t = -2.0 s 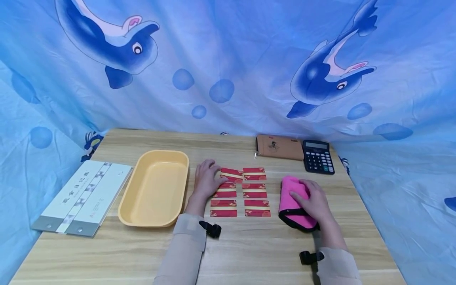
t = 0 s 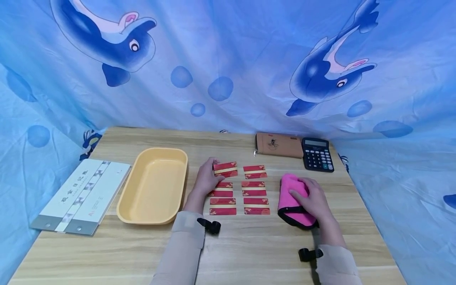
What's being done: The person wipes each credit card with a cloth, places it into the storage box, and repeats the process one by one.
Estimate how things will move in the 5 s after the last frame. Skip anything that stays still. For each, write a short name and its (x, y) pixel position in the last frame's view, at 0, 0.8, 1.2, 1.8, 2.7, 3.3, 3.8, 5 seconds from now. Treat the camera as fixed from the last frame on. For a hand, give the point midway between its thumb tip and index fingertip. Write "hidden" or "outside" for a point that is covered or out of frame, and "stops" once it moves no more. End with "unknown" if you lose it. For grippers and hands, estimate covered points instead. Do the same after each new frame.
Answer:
red credit card with gold stripe: (225, 169) (236, 166) (233, 162) (228, 162) (242, 164) (243, 158) (242, 157) (235, 167)
pink cloth with black trim: (298, 201) (298, 201) (296, 201) (295, 199) (269, 187) (250, 188) (251, 186) (259, 190)
left hand: (218, 170) (224, 168) (218, 162) (211, 161) (225, 162) (230, 166) (230, 166) (218, 167)
right hand: (292, 184) (290, 185) (287, 184) (289, 180) (260, 162) (236, 166) (239, 163) (251, 164)

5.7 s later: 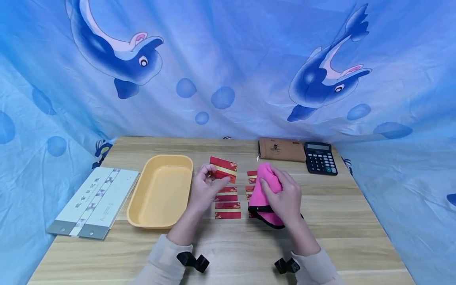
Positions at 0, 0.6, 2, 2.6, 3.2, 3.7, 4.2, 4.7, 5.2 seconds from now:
red credit card with gold stripe: (223, 169) (216, 169) (240, 173) (243, 168) (244, 166) (236, 169) (239, 169) (227, 168) (216, 163)
pink cloth with black trim: (268, 196) (266, 197) (253, 194) (245, 193) (247, 191) (254, 189) (243, 192) (256, 190) (266, 192)
left hand: (219, 174) (214, 163) (230, 180) (227, 173) (232, 173) (223, 173) (224, 174) (212, 169) (203, 166)
right hand: (263, 173) (261, 174) (246, 172) (233, 172) (234, 170) (243, 165) (231, 172) (247, 167) (260, 169)

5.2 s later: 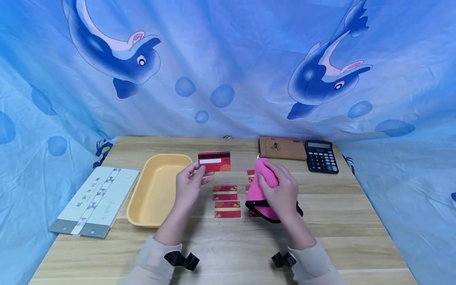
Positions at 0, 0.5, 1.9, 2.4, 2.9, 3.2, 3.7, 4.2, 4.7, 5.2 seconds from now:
red credit card with gold stripe: (214, 162) (200, 155) (169, 166) (170, 173) stops
pink cloth with black trim: (265, 191) (275, 194) (277, 196) (276, 197) (276, 198) (278, 198) (285, 199) (293, 200) (296, 201) (298, 202)
left hand: (202, 165) (181, 158) (149, 169) (152, 174) (152, 173) (155, 167) (196, 161) (227, 174) (243, 178) (250, 176)
right hand: (258, 168) (269, 169) (271, 173) (271, 174) (270, 175) (272, 175) (280, 176) (290, 178) (294, 178) (296, 180)

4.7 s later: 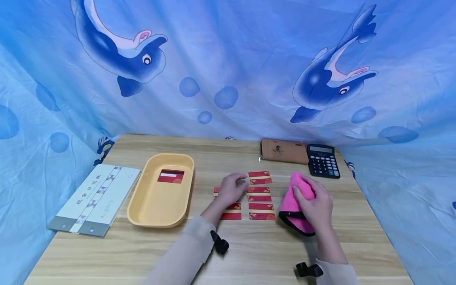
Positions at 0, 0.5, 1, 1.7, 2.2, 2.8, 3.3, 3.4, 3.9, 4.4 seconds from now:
red credit card with gold stripe: (260, 177) (260, 177) (260, 177) (256, 176) (256, 176) (254, 174) (258, 162) (259, 163) (248, 164) (251, 166)
pink cloth with black trim: (298, 205) (299, 206) (300, 206) (301, 207) (300, 208) (300, 208) (297, 207) (295, 207) (278, 197) (262, 188)
left hand: (244, 180) (251, 178) (251, 177) (248, 171) (248, 175) (247, 174) (248, 163) (246, 163) (234, 162) (240, 167)
right hand: (296, 182) (298, 184) (298, 185) (299, 186) (298, 187) (297, 187) (292, 186) (291, 185) (274, 176) (254, 166)

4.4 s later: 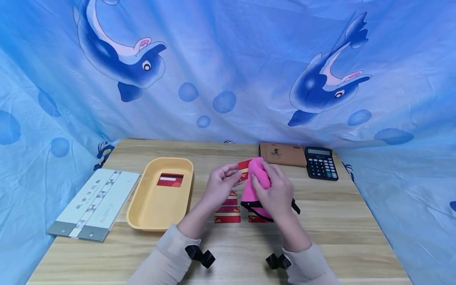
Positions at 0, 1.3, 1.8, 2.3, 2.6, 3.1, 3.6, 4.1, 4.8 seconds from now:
red credit card with gold stripe: (249, 169) (251, 167) (237, 168) (218, 169) (220, 170) (234, 165) (241, 170) (237, 166) (241, 169)
pink cloth with black trim: (260, 191) (248, 193) (270, 189) (268, 191) (268, 191) (267, 191) (262, 193) (264, 193) (257, 190)
left hand: (238, 169) (236, 171) (220, 166) (220, 171) (220, 170) (225, 165) (230, 171) (224, 168) (229, 172)
right hand: (253, 168) (240, 173) (267, 167) (267, 168) (268, 168) (267, 169) (256, 171) (256, 170) (247, 168)

